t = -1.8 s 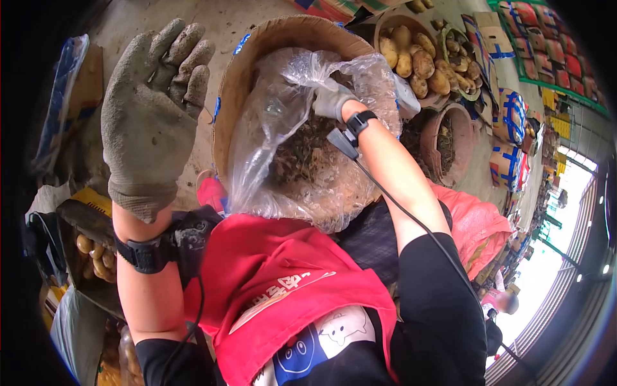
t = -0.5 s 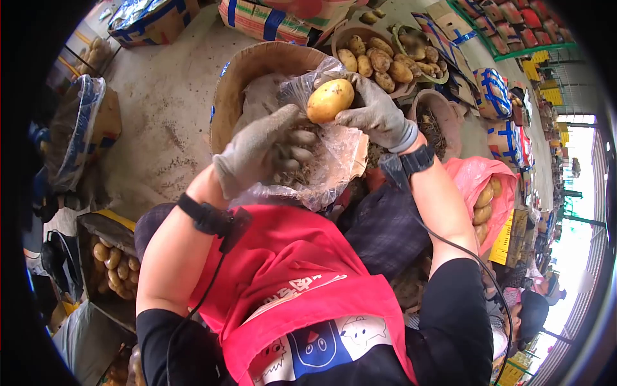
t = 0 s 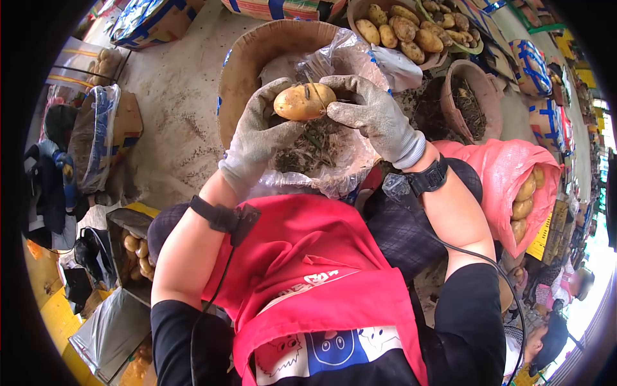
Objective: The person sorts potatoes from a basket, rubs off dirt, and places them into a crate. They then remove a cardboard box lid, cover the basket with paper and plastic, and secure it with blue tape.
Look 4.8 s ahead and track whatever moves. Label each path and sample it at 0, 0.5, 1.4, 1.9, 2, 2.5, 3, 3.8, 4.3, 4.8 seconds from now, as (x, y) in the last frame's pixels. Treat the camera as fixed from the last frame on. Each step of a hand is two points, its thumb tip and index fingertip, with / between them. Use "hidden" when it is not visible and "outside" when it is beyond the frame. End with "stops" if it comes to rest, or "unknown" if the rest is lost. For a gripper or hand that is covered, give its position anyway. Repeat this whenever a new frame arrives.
clear plastic liner: (313, 121) (313, 121) (313, 121) (313, 121) (313, 121) (313, 121) (321, 117) (298, 92) (289, 111) (278, 109)
oblong yellow potato: (305, 101) (330, 107) (305, 112) (84, 326) (100, 377) hidden hidden hidden hidden hidden
left hand: (303, 126)/(289, 86) (336, 129)/(322, 84) (311, 136)/(298, 89) (73, 336)/(68, 310) (93, 380)/(87, 364) outside/(106, 385) (275, 170)/(273, 156) (237, 100)/(241, 90) (199, 80)/(192, 75) (196, 86)/(190, 76)
right hand: (334, 102)/(323, 84) (349, 77)/(346, 80) (322, 103)/(314, 105) (319, 132)/(316, 126) (321, 126)/(318, 123) (334, 135)/(321, 133) (340, 119)/(342, 113) outside (286, 86)/(292, 80) (302, 93)/(305, 80)

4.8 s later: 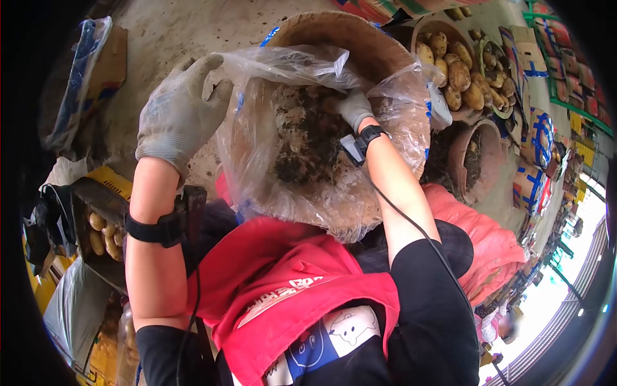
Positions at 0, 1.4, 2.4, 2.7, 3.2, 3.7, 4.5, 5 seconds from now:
clear plastic liner: (318, 140) (325, 128) (328, 142) stops
plump golden potato: (343, 87) (343, 87) (321, 120) (315, 130) (346, 212) (355, 218) (356, 242) (348, 244)
left hand: (224, 85)/(216, 59) (237, 129)/(238, 107) (223, 52)/(215, 25) (284, 139)/(278, 100) (348, 246)/(366, 208) (365, 273)/(381, 222) (362, 272)/(380, 235) (347, 303)/(371, 227)
right hand: (331, 101)/(338, 85) outside (300, 116)/(303, 102) (322, 117)/(308, 124) (377, 242)/(369, 205) (393, 206)/(373, 195) (365, 223)/(389, 178) (413, 182)/(387, 166)

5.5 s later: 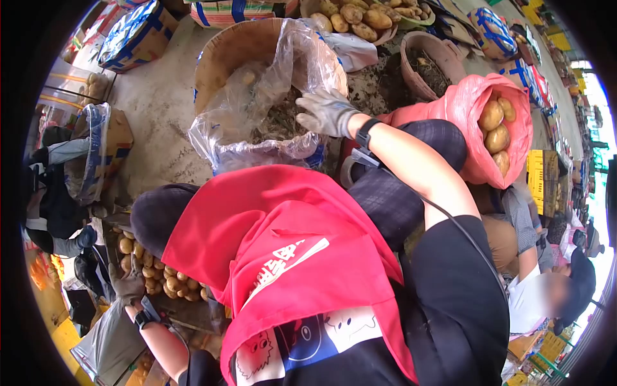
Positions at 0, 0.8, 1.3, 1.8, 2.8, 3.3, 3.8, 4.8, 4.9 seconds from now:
left hand: (110, 259)/(116, 247) (314, 133)/(306, 131) (308, 129)/(304, 131) (311, 136)/(307, 135) (289, 129)/(286, 112) (237, 104)/(230, 83) (202, 75)/(196, 77) (209, 75)/(210, 62) (234, 101)/(238, 86)
right hand: (301, 118)/(301, 98) (319, 77)/(341, 56) (324, 56)/(350, 42) (326, 35)/(339, 41) (364, 9)/(323, 32) (308, 21)/(322, 24) (294, 19)/(312, 30) (314, 17)/(322, 11) (286, 31)/(289, 27)

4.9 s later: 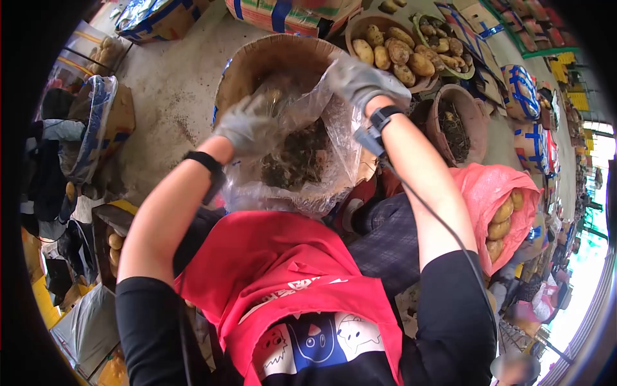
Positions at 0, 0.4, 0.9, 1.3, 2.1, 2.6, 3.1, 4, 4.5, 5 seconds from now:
clear plastic liner: (294, 145) (286, 136) (284, 116) (282, 122) stops
dirt-spotted yellow potato: hidden hidden (267, 94) (267, 94) (279, 97) (287, 155) (290, 113) (287, 123) (290, 128) (287, 140)
left hand: (259, 138)/(265, 119) (223, 116)/(223, 114) (204, 95)/(204, 96) (205, 109)/(206, 116) (149, 84)/(159, 75) (257, 148)/(280, 139) (283, 124)/(280, 94) (292, 134)/(298, 109) (294, 140)/(300, 129) (288, 149)/(296, 136)
right hand: (335, 70)/(339, 64) (312, 124)/(310, 109) (286, 22)/(298, 20) (258, 76)/(261, 67) (278, 113)/(274, 88) (295, 193)/(281, 137) (316, 117)/(309, 108) (311, 128)/(305, 109) (305, 141)/(304, 119) (306, 148)/(307, 131)

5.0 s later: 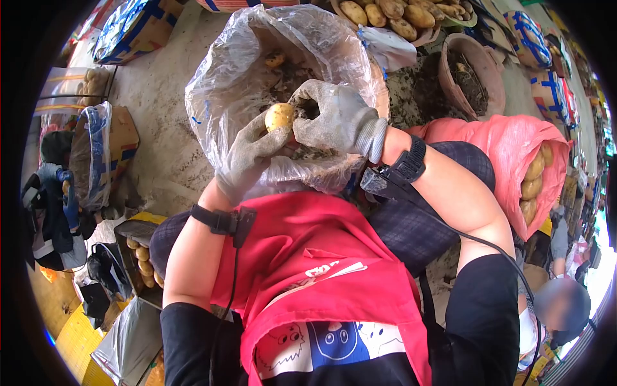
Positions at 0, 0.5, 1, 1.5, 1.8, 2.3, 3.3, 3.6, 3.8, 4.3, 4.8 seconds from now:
dirt-spotted yellow potato: (280, 118) (280, 122) (283, 120) (278, 121) (264, 106) (278, 127) (275, 117) (282, 111) (277, 118) (274, 110) (261, 109)
left hand: (280, 128)/(289, 111) (276, 134)/(291, 114) (300, 141)/(290, 94) (290, 136)/(284, 97) (270, 125)/(270, 86) (298, 136)/(296, 101) (255, 104)/(279, 92) (267, 107)/(285, 94) (256, 101)/(281, 90) (248, 101)/(270, 93) (244, 96)/(272, 95)
right hand: (300, 123)/(299, 104) (305, 116)/(300, 106) (287, 121)/(294, 106) (293, 119)/(296, 108) (293, 102)/(285, 97) (290, 122)/(292, 111) (290, 114)/(290, 109) (284, 119)/(287, 109) (292, 111)/(288, 108) (279, 117)/(284, 100) (282, 105)/(284, 102)

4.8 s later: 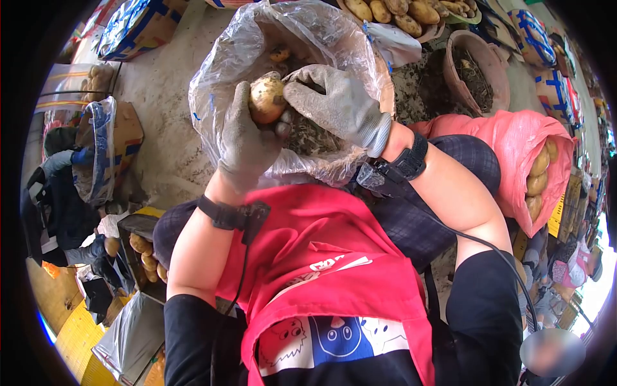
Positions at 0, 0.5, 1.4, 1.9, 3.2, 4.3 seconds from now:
dirt-spotted yellow potato: (267, 99) (243, 102) (210, 102) (231, 125) (220, 120) (277, 174)
oval yellow potato: (280, 55) (280, 55) (280, 55) (280, 55) (272, 64) (293, 128)
left hand: (250, 85)/(278, 85) (221, 96)/(245, 89) (200, 87)/(219, 86) (207, 99)/(236, 91) (207, 90)/(231, 87) (282, 148)/(281, 120)
right hand: (288, 94)/(290, 92) (300, 96)/(296, 92) (268, 56)/(274, 48) (284, 52)/(283, 52) (264, 53)/(261, 62) (300, 93)/(301, 91)

